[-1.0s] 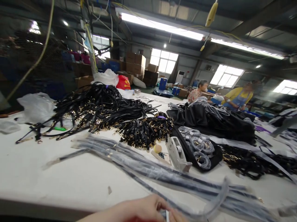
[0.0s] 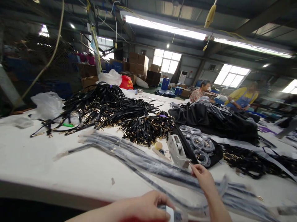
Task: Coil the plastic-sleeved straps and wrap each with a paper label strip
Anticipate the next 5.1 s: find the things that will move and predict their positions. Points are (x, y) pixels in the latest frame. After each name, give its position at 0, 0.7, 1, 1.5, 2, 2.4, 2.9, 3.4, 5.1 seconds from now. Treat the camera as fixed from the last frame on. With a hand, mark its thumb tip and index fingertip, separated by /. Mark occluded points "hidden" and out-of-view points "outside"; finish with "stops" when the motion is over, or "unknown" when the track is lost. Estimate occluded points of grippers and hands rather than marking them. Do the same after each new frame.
coiled plastic-sleeved black strap: (171, 214) (169, 183) (170, 181) (169, 179) (173, 178) (178, 183) (193, 170) (200, 143) (200, 143)
plastic-sleeved black strap: (143, 178) (143, 178) (143, 178) (143, 178) (143, 178) (143, 178) (143, 178) (143, 178) outside
white paper label strip: (170, 213) (169, 187) (171, 179) (168, 178) (170, 178) (176, 183) (191, 166) hidden hidden
left hand: outside/(176, 213) (172, 191)/(172, 182) (171, 182)/(173, 173) (168, 181)/(170, 173) (173, 181)/(175, 174) (178, 189)/(182, 179) (176, 187)/(180, 171) (160, 173)/(161, 170) outside
right hand: (190, 164)/(191, 169) (195, 165)/(196, 170) (179, 183)/(180, 191) (169, 183)/(174, 194) (168, 181)/(166, 184) (171, 183)/(172, 195) (186, 172)/(190, 170) (196, 158)/(196, 157) outside/(210, 221)

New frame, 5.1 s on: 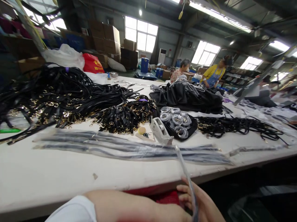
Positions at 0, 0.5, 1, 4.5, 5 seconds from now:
plastic-sleeved black strap: (193, 200) (175, 194) (175, 183) hidden (173, 164)
left hand: outside (170, 151)/(176, 158) (175, 159)/(181, 170) unknown

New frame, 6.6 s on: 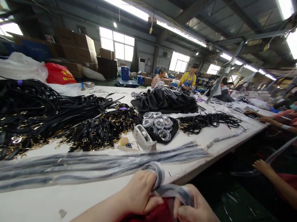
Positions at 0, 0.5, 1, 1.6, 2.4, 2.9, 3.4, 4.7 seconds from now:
plastic-sleeved black strap: (160, 182) (155, 188) (149, 182) (152, 183) (150, 188) (149, 170) (156, 214) outside
left hand: (161, 195)/(154, 187) (158, 172)/(156, 195) (148, 164)/(152, 185) (150, 178)/(152, 164) (156, 185)/(156, 173) (145, 160)/(145, 156) (162, 205)/(160, 184) (137, 217)/(138, 220)
right hand: (175, 208)/(177, 218) (168, 179)/(170, 192) (158, 187)/(155, 173) (152, 185)/(150, 182) (151, 187)/(150, 183) unknown

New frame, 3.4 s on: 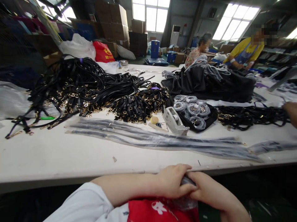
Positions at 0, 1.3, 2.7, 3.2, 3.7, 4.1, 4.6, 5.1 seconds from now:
plastic-sleeved black strap: (187, 191) (165, 190) (162, 204) (161, 201) (160, 199) (159, 200) (160, 202) (161, 203)
white paper label strip: hidden hidden (155, 158) (163, 169) (166, 196) (164, 200) (166, 197) (168, 193)
left hand: (196, 188)/(192, 168) (168, 184)/(168, 186) (168, 186)/(170, 189) (165, 180)/(170, 187) (163, 177)/(168, 183) (164, 177)/(168, 184) (165, 178)/(169, 185) (166, 182)/(168, 190)

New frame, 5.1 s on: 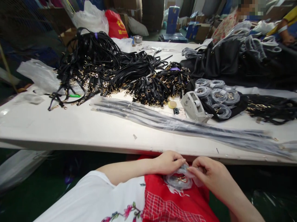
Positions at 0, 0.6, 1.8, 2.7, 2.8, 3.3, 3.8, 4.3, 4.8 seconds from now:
plastic-sleeved black strap: (180, 177) (181, 179) (183, 182) (180, 167) (180, 168) (181, 165) (190, 145) (188, 138) (189, 138)
white paper label strip: (187, 170) (189, 170) (189, 177) (188, 160) (188, 161) (190, 159) (194, 145) (193, 137) (192, 136)
left hand: (185, 161)/(186, 168) (189, 169)/(185, 174) (191, 175)/(185, 163) (188, 159)/(189, 158) (187, 160)/(189, 159) (188, 158)/(190, 157) (194, 147)/(194, 143) (194, 138)/(193, 134) (195, 137)/(192, 134)
right hand: (189, 168)/(196, 174) (190, 156)/(186, 166) (189, 170)/(191, 175) (216, 126)/(213, 123) (213, 116)/(211, 115) (212, 114)/(209, 117) (216, 134)/(209, 134) (196, 145)/(195, 151) (194, 143)/(194, 151)

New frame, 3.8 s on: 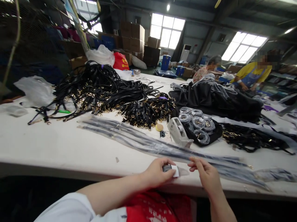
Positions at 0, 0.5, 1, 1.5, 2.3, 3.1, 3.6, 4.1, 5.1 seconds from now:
plastic-sleeved black strap: (171, 171) (166, 164) (167, 163) (176, 170) (166, 165) (169, 172) (169, 175) (236, 134) (198, 118)
white paper label strip: (175, 171) (173, 161) (172, 161) (184, 176) (170, 155) (177, 161) (176, 165) (240, 135) (198, 122)
left hand: (174, 172)/(175, 169) (173, 163)/(173, 158) (174, 162)/(172, 158) (183, 183)/(187, 174) (170, 145)/(171, 154) (177, 160)/(177, 158) (176, 159)/(176, 162) (151, 153)/(151, 147) (141, 156)/(140, 146)
right hand: (194, 159)/(190, 159) (175, 170)/(175, 178) (173, 168)/(174, 178) (179, 174)/(175, 178) (185, 168)/(184, 172) (177, 170)/(173, 164) (177, 173)/(182, 156) (231, 144)/(251, 141) (193, 122)/(200, 117)

